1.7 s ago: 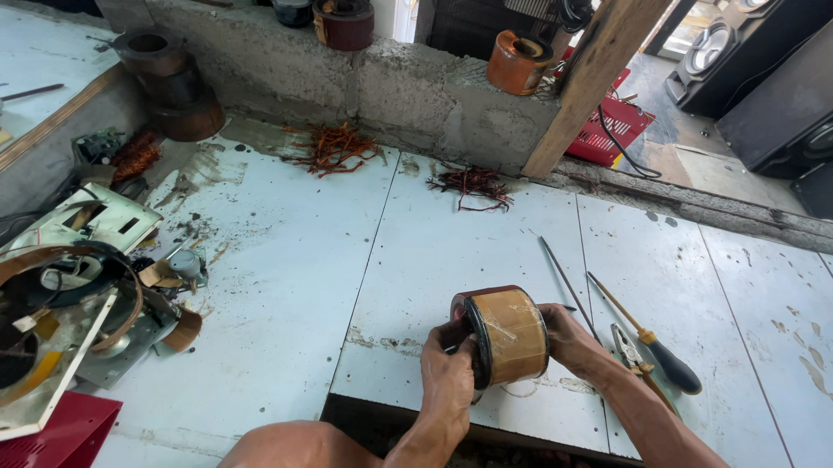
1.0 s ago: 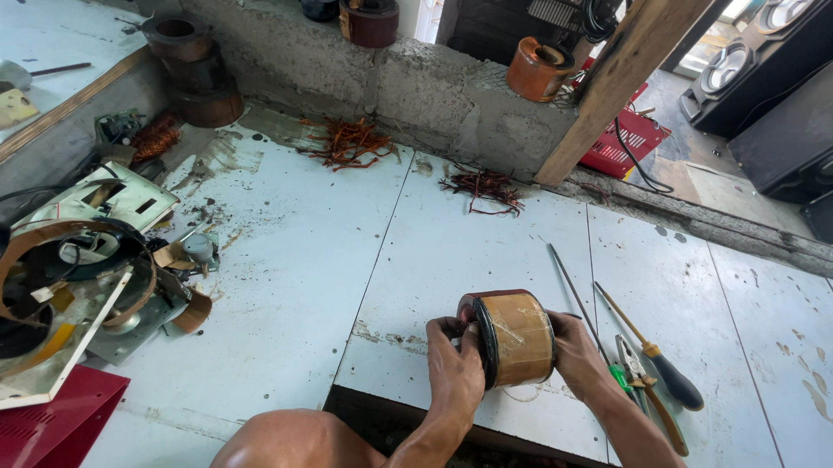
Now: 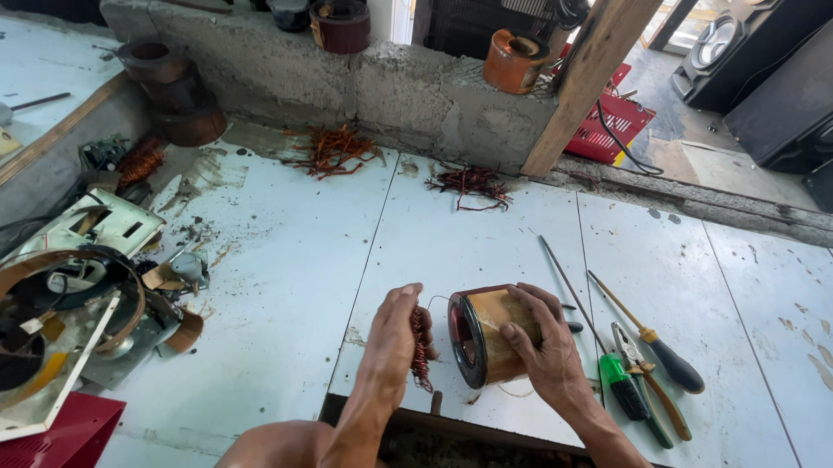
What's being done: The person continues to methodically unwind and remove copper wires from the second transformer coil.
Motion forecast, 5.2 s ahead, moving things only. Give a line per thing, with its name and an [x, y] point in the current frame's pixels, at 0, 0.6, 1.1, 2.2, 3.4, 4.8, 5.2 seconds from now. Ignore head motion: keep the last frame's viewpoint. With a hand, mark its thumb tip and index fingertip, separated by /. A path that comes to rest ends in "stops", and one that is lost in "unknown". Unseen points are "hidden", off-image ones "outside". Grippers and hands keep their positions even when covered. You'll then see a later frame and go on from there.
wound copper wire bundle: [420, 346] [403, 280] [444, 325] [441, 286] [442, 291] [531, 259] [534, 270]
left hand: [407, 291]/[420, 283] [414, 298]/[393, 241] [441, 335]/[454, 279] [436, 281]/[446, 277] [430, 288]/[433, 289] [511, 280]/[514, 263] [521, 277]/[513, 263]
right hand: [507, 324]/[511, 291] [439, 292]/[435, 293] [452, 296]/[450, 301] [457, 286]/[456, 266] [455, 291]/[458, 270] [531, 264]/[526, 245] [545, 281]/[533, 248]

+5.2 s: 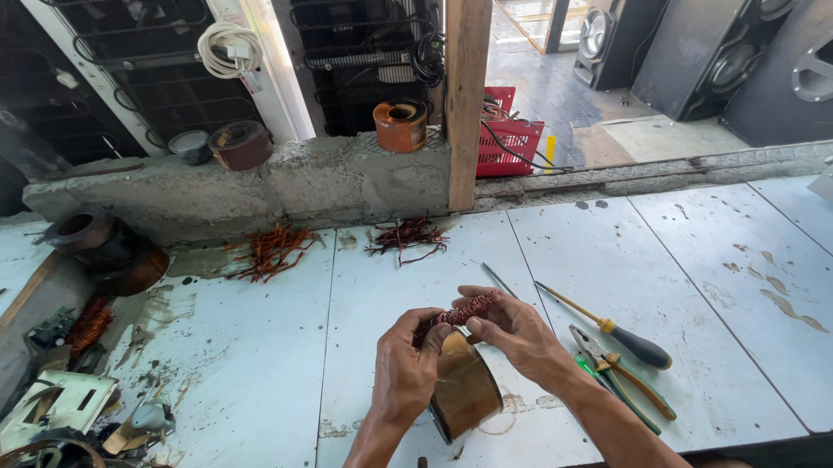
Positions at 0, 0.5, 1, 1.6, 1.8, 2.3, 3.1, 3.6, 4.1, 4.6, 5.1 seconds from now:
tape-wrapped toroidal transformer coil: [461, 389] [461, 389] [461, 389] [461, 389] [463, 382] [464, 377] [472, 375] [469, 375] [457, 382] [453, 387] [450, 388]
wound copper wire bundle: [461, 313] [463, 324] [469, 335] [472, 335] [490, 332] hidden hidden hidden [410, 388] [386, 411] [387, 372]
left hand: [449, 326]/[443, 312] [459, 338]/[451, 318] [470, 346]/[470, 327] [470, 353]/[443, 309] [436, 344]/[420, 304] [406, 392]/[402, 377] [433, 387]/[437, 377] [418, 390]/[421, 372] [392, 380]/[402, 381] [370, 373]/[376, 357] [388, 399]/[384, 376]
right hand: [468, 324]/[459, 291] [482, 319]/[475, 319] [484, 333]/[476, 336] [484, 348]/[475, 325] [494, 344]/[496, 328] [489, 378]/[484, 365] [487, 361]/[480, 358] [485, 354]/[481, 344] [456, 375]/[449, 340] [401, 392]/[399, 370] [400, 364]/[403, 361]

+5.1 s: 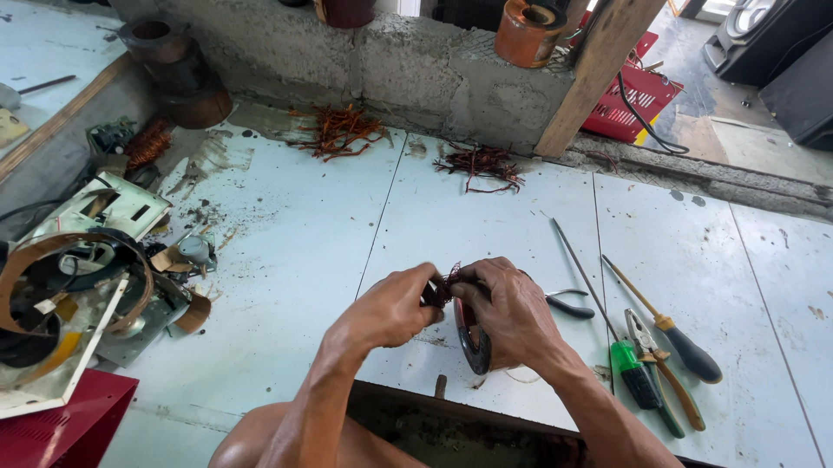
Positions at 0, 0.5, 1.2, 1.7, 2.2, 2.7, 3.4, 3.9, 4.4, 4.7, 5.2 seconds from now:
tape-wrapped toroidal transformer coil: [496, 326] [501, 329] [504, 329] [504, 329] [504, 329] [504, 329] [503, 318] [496, 322] [500, 320] [514, 317] [522, 320]
wound copper wire bundle: [442, 289] [431, 253] [448, 269] [462, 265] [467, 274] [463, 277] [453, 283] [431, 240] [453, 236] [490, 238] [517, 237]
left hand: [442, 314]/[439, 292] [418, 259]/[428, 252] [437, 258]/[458, 259] [464, 272]/[456, 275] [469, 287]/[461, 284] [447, 270]/[454, 296] [446, 263]/[466, 296] [418, 215]/[446, 255] [441, 212]/[473, 252] [485, 216]/[500, 266] [500, 225]/[511, 255]
right hand: [457, 286]/[457, 284] [457, 283]/[456, 293] [481, 275]/[511, 217] [480, 264]/[476, 247] [485, 260]/[485, 233] [502, 259]/[502, 227] [504, 249]/[500, 225] [498, 251]/[490, 224] [476, 339]/[505, 259] [484, 307]/[542, 251] [538, 238]/[525, 225]

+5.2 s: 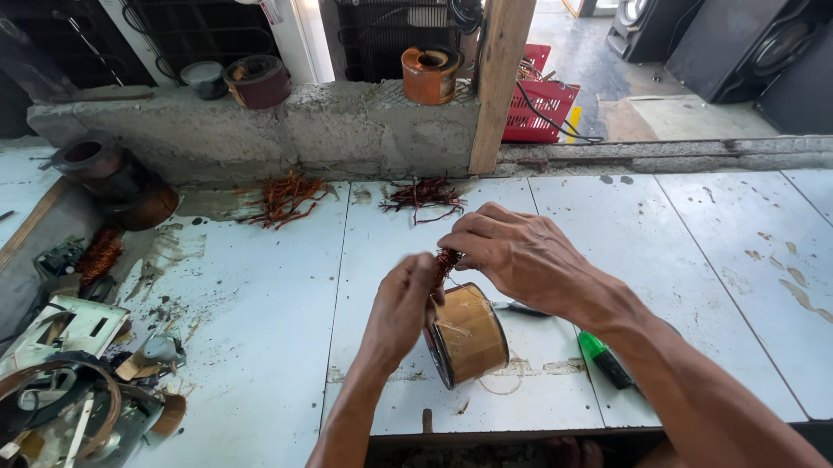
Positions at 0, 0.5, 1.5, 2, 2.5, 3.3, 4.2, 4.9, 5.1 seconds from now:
wound copper wire bundle: [444, 263] [472, 264] [496, 283] [519, 303] [512, 306] hidden hidden [429, 343] [405, 363]
left hand: [426, 255]/[448, 279] [456, 272]/[470, 281] [485, 274]/[461, 265] [450, 323]/[435, 329] [453, 324]/[428, 318] [426, 333]/[428, 327] [447, 340]/[441, 326] [406, 335]/[413, 347] [385, 336]/[375, 360]
right hand: [459, 260]/[446, 250] [479, 268]/[471, 252] [493, 298]/[495, 277] [527, 292]/[506, 284] [512, 310]/[509, 310] [505, 325]/[492, 332] [469, 327]/[465, 330] [500, 298]/[485, 285] [442, 332]/[434, 315]

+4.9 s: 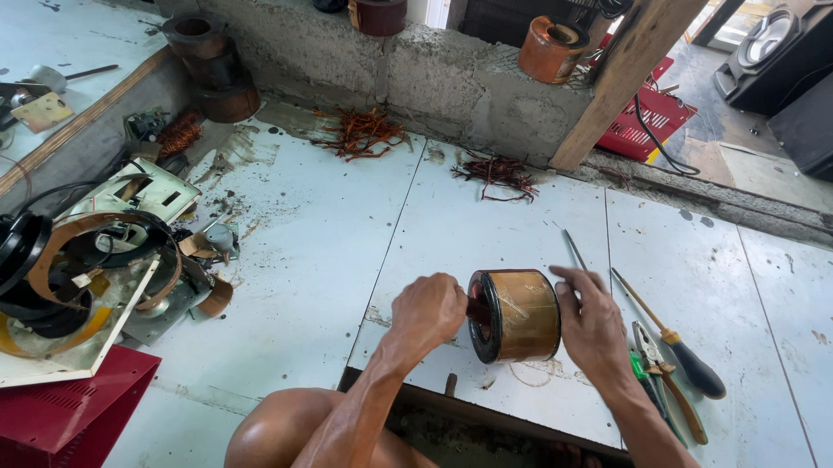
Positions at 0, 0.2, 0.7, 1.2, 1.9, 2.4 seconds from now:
wound copper wire bundle: [476, 311] [450, 321] [456, 266] [474, 257] [458, 256] [459, 257]
left hand: [457, 296]/[458, 310] [437, 290]/[424, 308] [487, 248]/[453, 263] [456, 273]/[455, 274] [462, 262]/[454, 239] [457, 261]/[463, 249]
right hand: [561, 290]/[548, 274] [504, 302]/[500, 284] [459, 287]/[461, 271] [508, 232]/[488, 240] [490, 244]/[474, 254] [488, 249]/[471, 256]

